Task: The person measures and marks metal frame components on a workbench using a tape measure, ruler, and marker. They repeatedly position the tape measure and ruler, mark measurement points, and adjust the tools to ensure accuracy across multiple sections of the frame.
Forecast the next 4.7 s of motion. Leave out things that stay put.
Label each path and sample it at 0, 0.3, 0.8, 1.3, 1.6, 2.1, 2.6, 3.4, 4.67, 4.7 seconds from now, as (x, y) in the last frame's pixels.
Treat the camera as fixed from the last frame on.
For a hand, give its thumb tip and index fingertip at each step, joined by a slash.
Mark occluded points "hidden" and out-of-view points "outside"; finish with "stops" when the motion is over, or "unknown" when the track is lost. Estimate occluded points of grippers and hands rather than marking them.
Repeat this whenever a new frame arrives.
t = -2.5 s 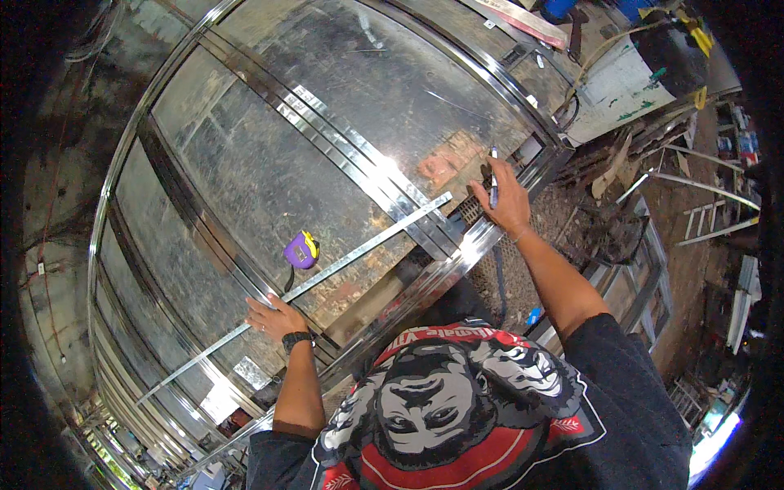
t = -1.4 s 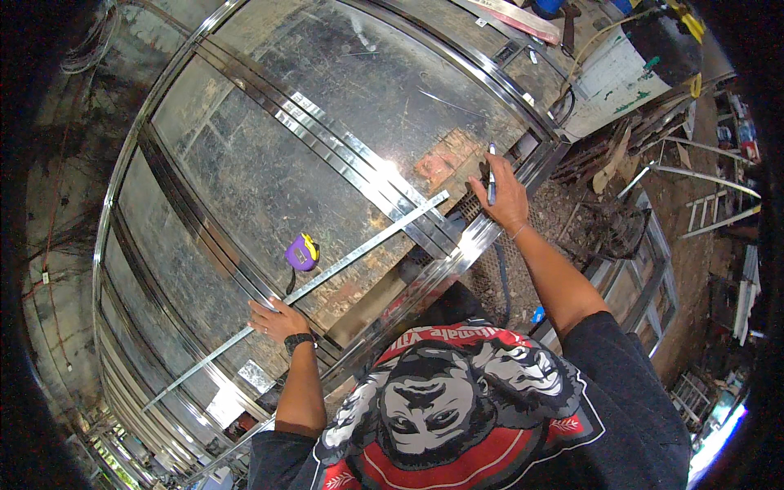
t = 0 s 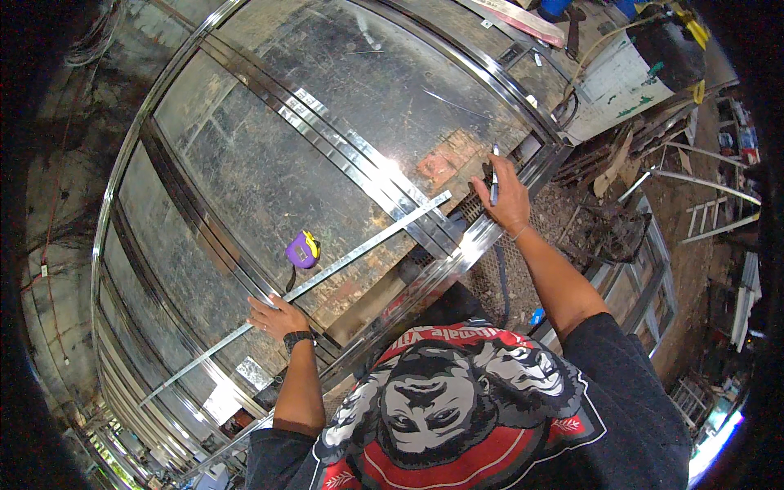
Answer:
white marker pen: (495, 178) (495, 178) (494, 178) (495, 177) (494, 177) (494, 177) (495, 177) (494, 177) (506, 191) (504, 194)
right hand: (475, 179)/(491, 156) (476, 179)/(491, 156) (475, 179)/(492, 156) (476, 179)/(492, 157) (476, 179)/(492, 156) (476, 179)/(492, 156) (476, 179)/(492, 156) (476, 178)/(492, 156) (492, 174)/(498, 160) (488, 176)/(494, 162)

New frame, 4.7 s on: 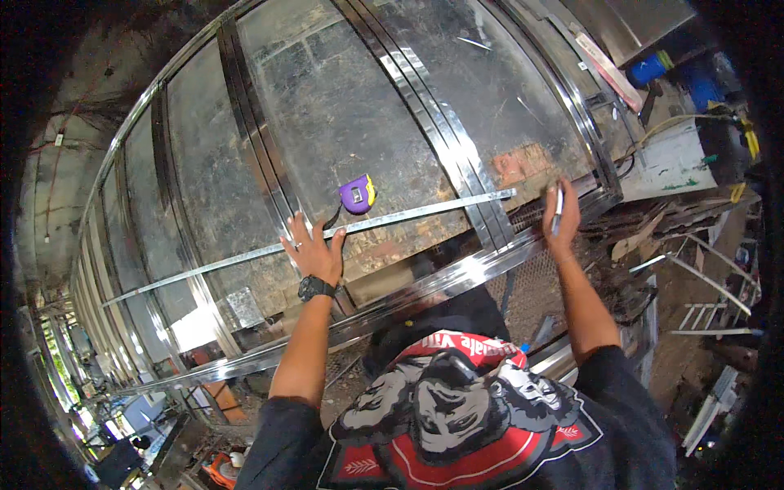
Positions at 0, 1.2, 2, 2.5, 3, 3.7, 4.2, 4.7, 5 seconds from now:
white marker pen: (557, 209) (494, 219) stops
long metal ruler: (326, 234) (340, 211) stops
right hand: (549, 188)/(556, 179) (469, 188)/(479, 195) stops

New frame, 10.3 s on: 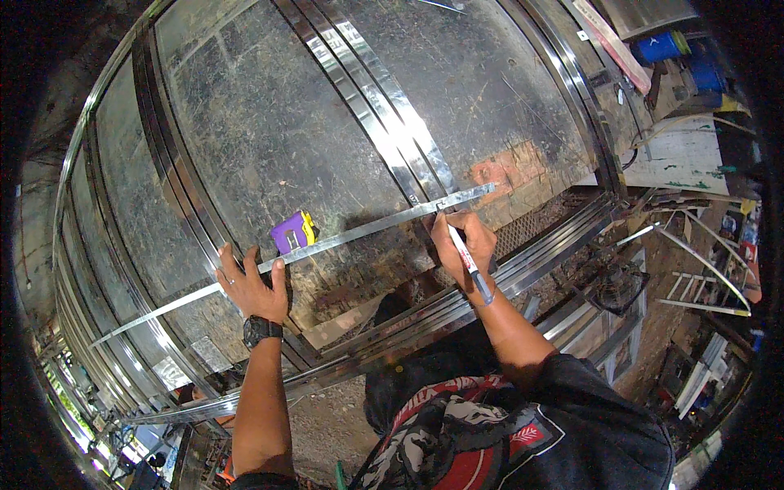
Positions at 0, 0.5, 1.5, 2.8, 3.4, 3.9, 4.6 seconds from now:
purple and yellow tape measure: (293, 233) (293, 233) (293, 233) (293, 233) (293, 233) (293, 214) (288, 205)
white marker pen: (467, 260) (468, 261) (466, 260) (495, 257) (514, 266) (507, 267) (520, 240)
long metal ruler: (282, 260) (282, 260) (281, 260) (279, 261) (262, 290) stops
right hand: (437, 215)/(449, 227) (439, 216)/(451, 229) (436, 216)/(448, 230) (480, 207)/(482, 199) (512, 227)/(514, 219) (500, 231)/(501, 220) (522, 215)/(524, 200)

